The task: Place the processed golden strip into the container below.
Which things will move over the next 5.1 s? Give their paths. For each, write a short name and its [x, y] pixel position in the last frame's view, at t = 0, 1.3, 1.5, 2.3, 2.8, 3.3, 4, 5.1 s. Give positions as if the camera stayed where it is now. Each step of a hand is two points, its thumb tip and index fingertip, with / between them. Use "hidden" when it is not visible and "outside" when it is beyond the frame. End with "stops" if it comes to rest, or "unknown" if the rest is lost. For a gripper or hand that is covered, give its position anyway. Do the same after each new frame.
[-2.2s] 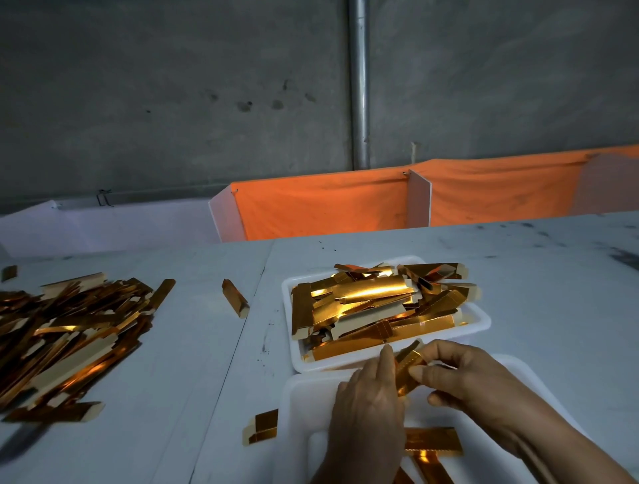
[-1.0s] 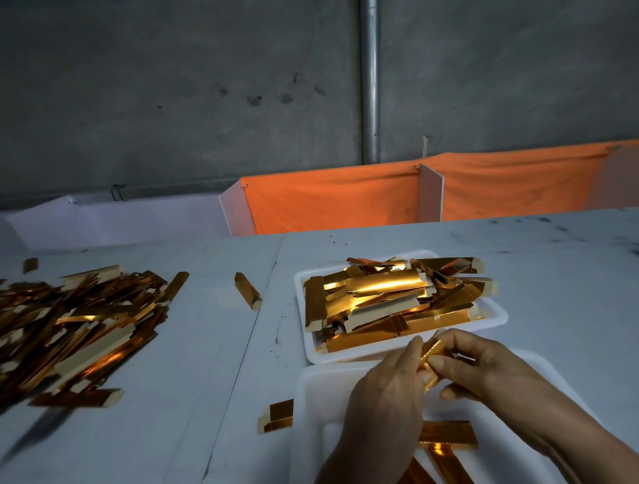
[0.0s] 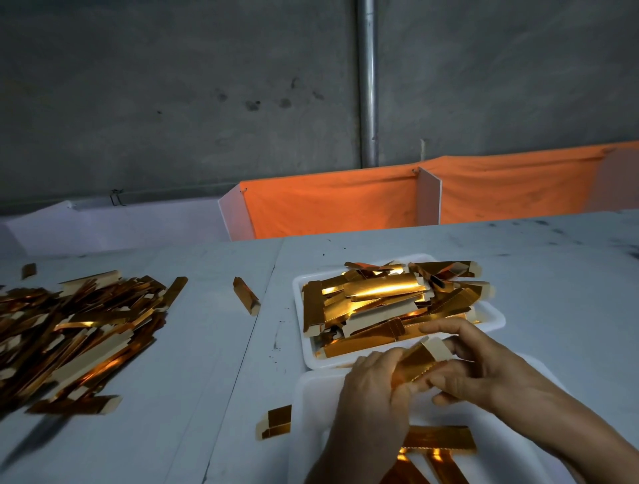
golden foil strip: [415, 364] [415, 384] [413, 375] [418, 376] [418, 378] [415, 382] [413, 374] [412, 374]
left hand: [419, 366]/[411, 328] [440, 396]/[436, 364] [435, 385]/[434, 361] [444, 390]/[445, 350] [447, 390]/[456, 358] [439, 388]/[443, 360] [433, 384]/[440, 349] [439, 384]/[444, 351]
right hand: [430, 381]/[415, 334] [440, 383]/[444, 389] [436, 369]/[432, 364] [436, 369]/[436, 367] [443, 379]/[433, 369] [431, 367]/[425, 364] [434, 368]/[422, 359] [442, 375]/[439, 360]

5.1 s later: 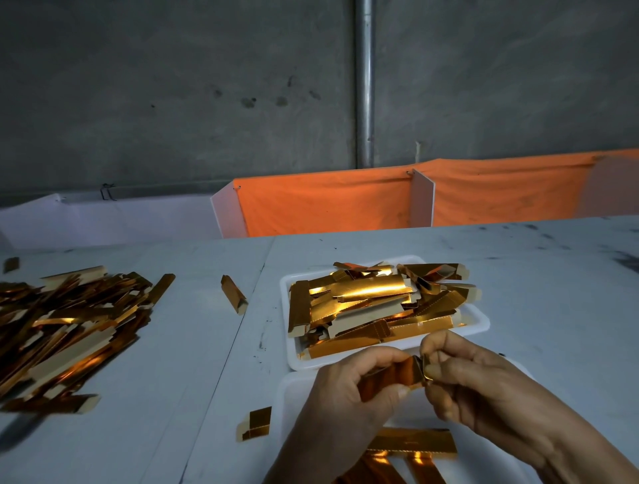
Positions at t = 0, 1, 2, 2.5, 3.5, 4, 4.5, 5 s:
golden foil strip: [391, 377] [389, 376] [389, 380] [390, 380] [388, 392] [389, 379] [391, 378] [399, 378]
left hand: [418, 387]/[424, 355] [415, 385]/[421, 348] [415, 387]/[419, 361] [406, 387]/[413, 350] [412, 392]/[422, 373] [409, 385]/[420, 359] [414, 390]/[413, 361] [417, 391]/[414, 350]
right hand: [422, 378]/[420, 363] [408, 374]/[410, 370] [409, 368]/[409, 370] [410, 360]/[403, 370] [408, 388]/[403, 378] [419, 367]/[398, 357] [416, 368]/[408, 367] [412, 353]/[387, 359]

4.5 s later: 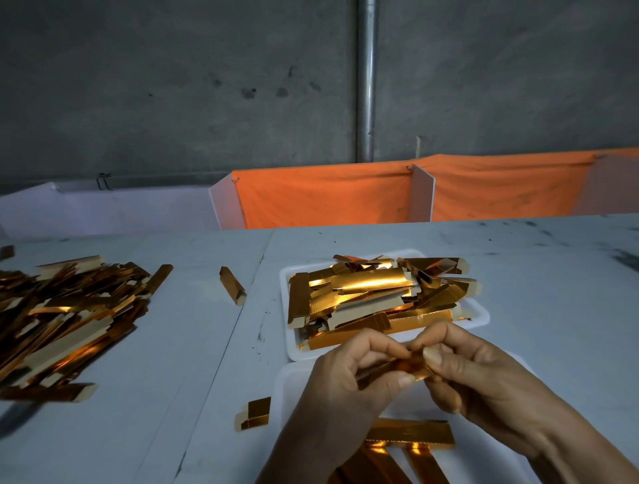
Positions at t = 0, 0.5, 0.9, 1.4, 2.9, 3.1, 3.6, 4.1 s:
golden foil strip: [393, 369] [401, 369] [405, 374] [376, 350] [395, 360] [392, 358] [408, 357] [388, 361]
left hand: [417, 381]/[415, 353] [419, 382]/[416, 341] [419, 382]/[433, 334] [400, 355]/[365, 315] [417, 371]/[418, 343] [411, 366]/[406, 319] [421, 362]/[404, 305] [412, 374]/[403, 339]
right hand: [419, 359]/[410, 359] [415, 344]/[389, 350] [421, 334]/[379, 364] [378, 425]/[369, 388] [415, 345]/[406, 343] [414, 347]/[406, 345] [426, 354]/[418, 351] [419, 359]/[409, 349]

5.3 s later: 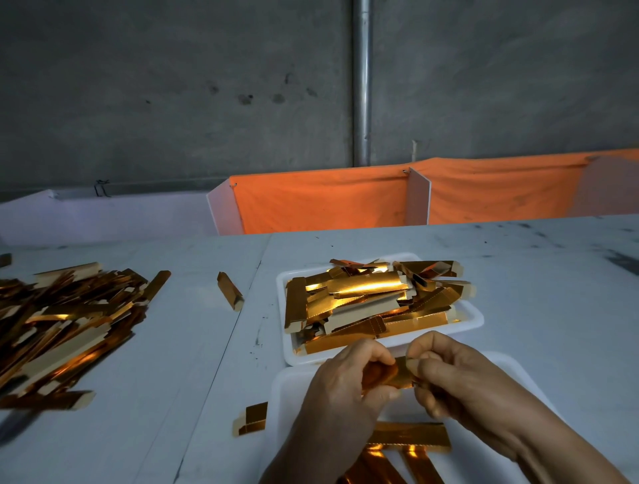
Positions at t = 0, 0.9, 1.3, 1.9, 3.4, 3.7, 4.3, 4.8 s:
golden foil strip: [387, 374] [387, 377] [389, 379] [393, 375] [396, 376] [396, 375] [392, 377] [398, 384]
left hand: [408, 383]/[407, 361] [407, 382]/[409, 364] [413, 388]/[420, 372] [408, 382]/[419, 362] [409, 385]/[421, 376] [410, 386]/[420, 374] [414, 391]/[419, 355] [419, 396]/[429, 376]
right hand: [403, 366]/[403, 365] [405, 365]/[404, 370] [409, 359]/[409, 368] [409, 366]/[402, 359] [413, 365]/[409, 364] [422, 372]/[411, 360] [420, 364]/[418, 365] [420, 368]/[423, 372]

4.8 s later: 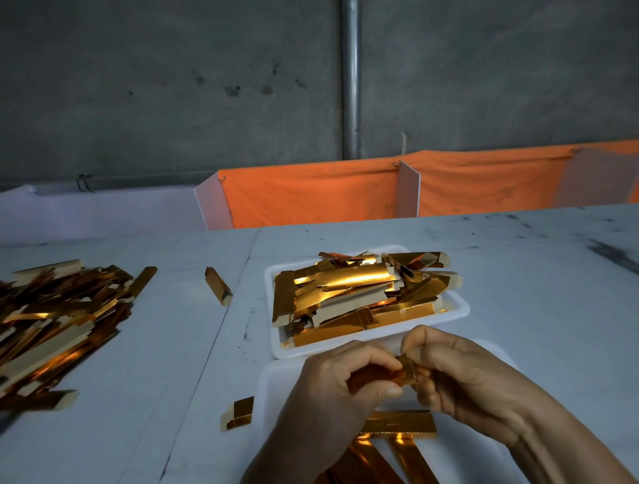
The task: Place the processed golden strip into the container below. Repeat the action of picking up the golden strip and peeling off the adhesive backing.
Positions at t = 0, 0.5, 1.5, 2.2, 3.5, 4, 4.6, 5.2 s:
golden foil strip: [384, 374] [383, 366] [367, 377] [376, 472] hidden hidden hidden hidden
golden foil strip with end flaps: [239, 413] [239, 413] [239, 413] [239, 413] hidden [258, 274] [394, 334] [389, 340]
folded golden strip: [395, 422] [395, 422] [395, 422] [378, 426] [426, 431] stops
left hand: [403, 385]/[414, 366] [404, 382]/[407, 352] [379, 348]/[362, 308] [337, 342]/[334, 319] [254, 393]/[261, 396] [221, 268]/[223, 277] [326, 314]/[332, 311] [357, 317]/[383, 323]
right hand: [405, 358]/[407, 361] [407, 352]/[398, 350] [364, 386]/[359, 349] [385, 427]/[377, 401] [403, 351]/[393, 351] [398, 337]/[385, 339] [440, 319]/[369, 340] [394, 348]/[374, 326]

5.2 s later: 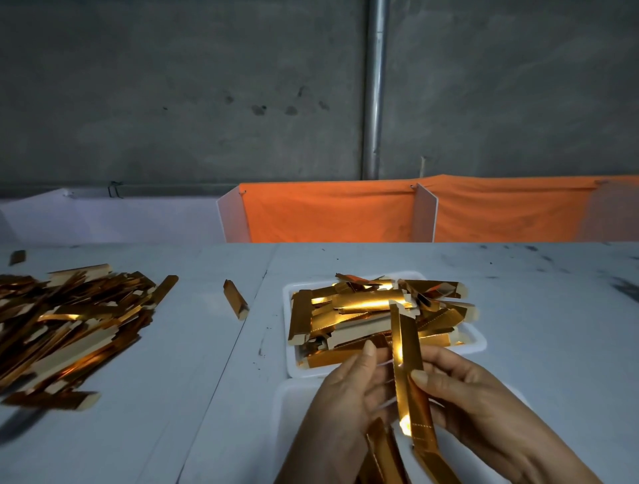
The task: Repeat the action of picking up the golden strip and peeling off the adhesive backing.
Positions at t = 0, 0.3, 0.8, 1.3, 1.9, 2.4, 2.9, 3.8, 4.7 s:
golden foil strip with end flaps: [409, 374] [404, 371] [419, 361] [403, 365] [407, 372] [401, 378] [404, 376] [404, 381] [403, 381]
left hand: [376, 346]/[400, 353] [384, 367]/[398, 349] [452, 391]/[453, 359] [420, 372]/[392, 325] [413, 377]/[398, 328] [403, 386]/[389, 336] [402, 381]/[393, 335] [414, 383]/[402, 340] [397, 374]/[400, 345]
right hand: [411, 380]/[391, 356] [410, 379]/[392, 361] [431, 366]/[403, 340] [435, 363]/[440, 321] [416, 365]/[412, 363] [409, 375]/[400, 378] [416, 360]/[400, 373] [412, 365]/[403, 382] [410, 370]/[397, 381]

